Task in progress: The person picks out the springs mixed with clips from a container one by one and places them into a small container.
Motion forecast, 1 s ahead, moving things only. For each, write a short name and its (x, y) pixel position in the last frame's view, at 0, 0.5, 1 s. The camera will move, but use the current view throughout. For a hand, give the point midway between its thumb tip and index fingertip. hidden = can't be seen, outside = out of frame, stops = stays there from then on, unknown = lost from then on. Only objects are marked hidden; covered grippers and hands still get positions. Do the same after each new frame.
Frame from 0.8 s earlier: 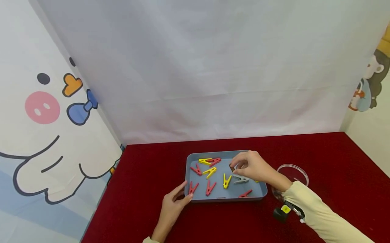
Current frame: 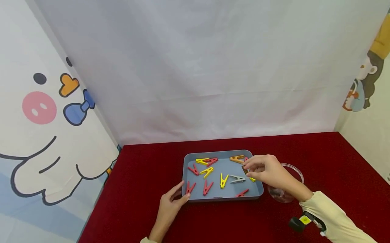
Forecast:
small dark metal spring: (245, 169) (258, 169) hidden
right hand: (240, 169) (252, 168) unknown

